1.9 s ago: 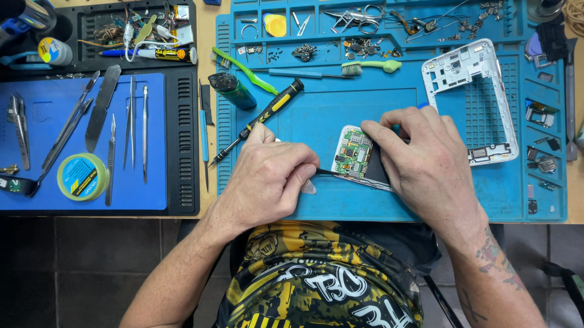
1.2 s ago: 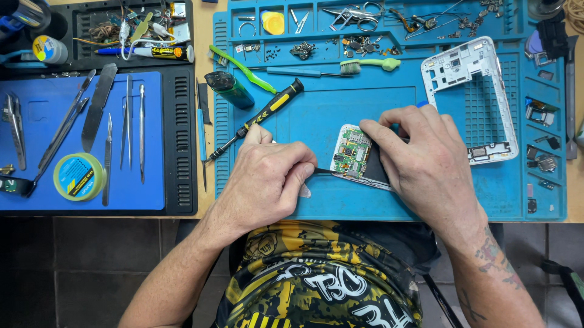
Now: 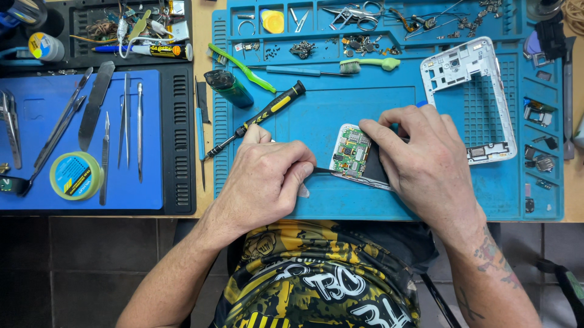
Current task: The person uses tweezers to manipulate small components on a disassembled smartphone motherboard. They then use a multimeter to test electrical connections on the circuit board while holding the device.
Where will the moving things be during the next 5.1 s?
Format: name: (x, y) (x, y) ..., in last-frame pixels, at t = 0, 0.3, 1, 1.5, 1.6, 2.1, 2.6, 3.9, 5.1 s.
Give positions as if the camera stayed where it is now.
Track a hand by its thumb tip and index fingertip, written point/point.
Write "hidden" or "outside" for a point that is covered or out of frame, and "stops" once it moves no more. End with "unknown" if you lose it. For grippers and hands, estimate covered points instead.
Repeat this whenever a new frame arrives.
black tweezers: (318, 169) (318, 169) (317, 170) (302, 188) (320, 197) (326, 201) (322, 200) (311, 178) (313, 182)
left hand: (307, 162)/(308, 172) (307, 162)/(308, 171) (307, 160)/(309, 171) (323, 202)/(320, 180) (334, 206)/(337, 181) (332, 193)/(343, 173) (320, 200)/(342, 177) (318, 186)/(314, 177) (312, 183)/(309, 186)
right hand: (376, 136)/(366, 123) (375, 136)/(365, 124) (375, 137)/(365, 124) (376, 136)/(366, 123) (377, 136)/(366, 124) (376, 135)/(366, 124) (375, 136)/(366, 125) (364, 153)/(368, 126) (353, 185)/(371, 135)

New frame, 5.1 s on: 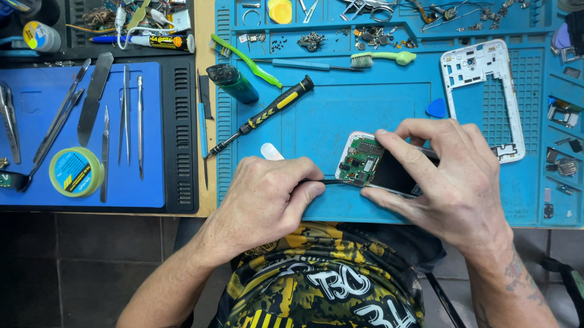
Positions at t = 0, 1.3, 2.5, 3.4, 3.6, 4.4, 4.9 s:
disassembled smartphone with exposed green circuit board: (385, 167) (384, 167) (392, 169) (372, 165) (370, 165) (372, 163) (376, 161)
left hand: (319, 182)/(315, 185) (319, 183)/(317, 183) (354, 189)/(344, 177) (336, 184)/(323, 177) (338, 187)/(325, 176) (343, 183)/(325, 176) (340, 183)/(328, 173)
right hand: (361, 184)/(382, 133) (363, 185)/(382, 133) (367, 182)/(392, 134) outside outside outside outside

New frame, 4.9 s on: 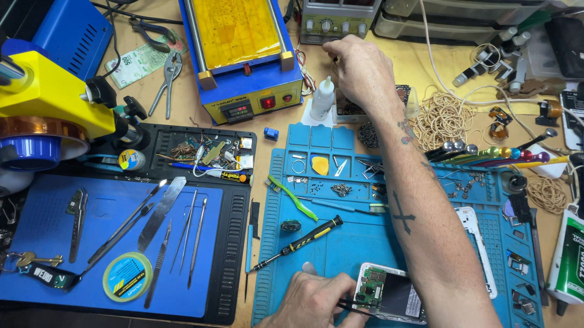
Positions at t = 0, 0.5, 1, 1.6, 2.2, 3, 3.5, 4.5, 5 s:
right hand: (343, 64)/(326, 51) (368, 68)/(360, 31) (367, 65)/(360, 24) (365, 64)/(359, 26) (366, 69)/(360, 25) (366, 72)/(360, 26) (366, 71)/(359, 28) (363, 78)/(352, 76) (345, 71)/(327, 63)

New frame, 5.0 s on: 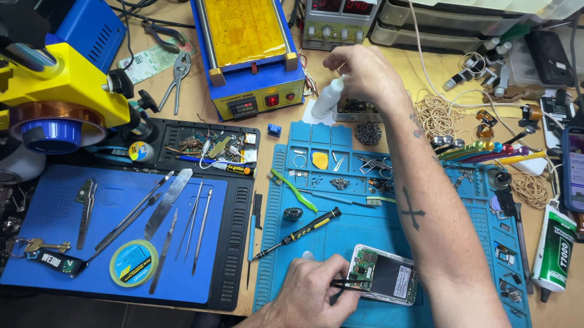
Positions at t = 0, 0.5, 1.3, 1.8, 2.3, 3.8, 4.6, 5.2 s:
disassembled smartphone with exposed green circuit board: (381, 275) (381, 279) (385, 276) (371, 291) (342, 117) (338, 105) (336, 111) (350, 116)
black tweezers: (337, 283) (337, 286) (337, 282) (318, 274) (288, 72) (307, 98) (308, 102) (321, 115)
test leads with red clip: (310, 82) (310, 86) (346, 102) (383, 119) (387, 125) (376, 138) (386, 136) (370, 142)
left hand: (354, 288)/(347, 281) (353, 288)/(346, 282) (358, 286)/(350, 281) (343, 272)/(337, 271) (309, 79)/(316, 82) (333, 113)/(363, 97) (319, 102)/(348, 91) (349, 139)/(364, 103)
right hand: (343, 75)/(327, 67) (308, 82)/(313, 82) unknown

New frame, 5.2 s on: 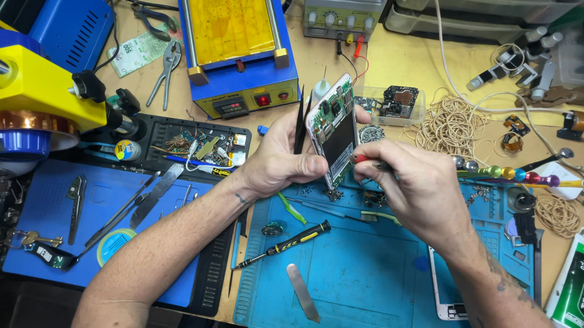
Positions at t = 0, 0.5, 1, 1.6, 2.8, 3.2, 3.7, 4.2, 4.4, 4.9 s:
disassembled smartphone with exposed green circuit board: (334, 133) (344, 136) (344, 136) (343, 136) (347, 144) (353, 148) (354, 151) (354, 149) (351, 145) (344, 139)
black tweezers: (300, 130) (308, 136) (307, 137) (307, 136) (312, 141) (316, 149) (316, 153) (315, 152) (314, 147) (309, 142)
test leads with red clip: (361, 159) (349, 159) (348, 160) (350, 159) (348, 168) (353, 174) (353, 175) (352, 174) (350, 171) (346, 164)
left hand: (325, 165)/(356, 114) (334, 182)/(347, 140) (335, 183)/(346, 140) (334, 183)/(346, 141) (341, 190)/(345, 148) (347, 197)/(339, 158) (349, 198)/(340, 160) (348, 198)/(339, 160) (344, 195)/(336, 156) (340, 189)/(352, 140)
right hand: (358, 165)/(358, 159) (349, 166)/(348, 162) (349, 168)/(348, 161) (348, 172)/(348, 156) (364, 162)/(360, 147) (374, 157)/(363, 158) (367, 159)/(364, 161) (361, 161)/(364, 162) (358, 163)/(364, 159) (341, 171)/(355, 164)

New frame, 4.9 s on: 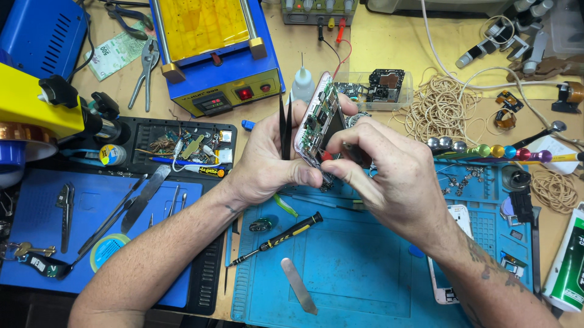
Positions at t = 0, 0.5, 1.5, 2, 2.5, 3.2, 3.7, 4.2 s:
test leads with red clip: (328, 156) (329, 150) (331, 151) (328, 149) (330, 151) (331, 153) (333, 153) (340, 150)
left hand: (319, 182)/(332, 130) (317, 176)/(334, 118) (319, 183)/(338, 127) (313, 176)/(336, 109) (322, 181)/(331, 134) (323, 184)/(332, 137) (320, 185)/(339, 127) (313, 175)/(334, 108)
right hand: (323, 163)/(337, 155) (330, 156)/(332, 147) (332, 157)/(336, 150) (329, 180)/(348, 145) (332, 168)/(345, 155) (332, 166)/(339, 152) (331, 159)/(340, 148) (335, 152)/(345, 154)

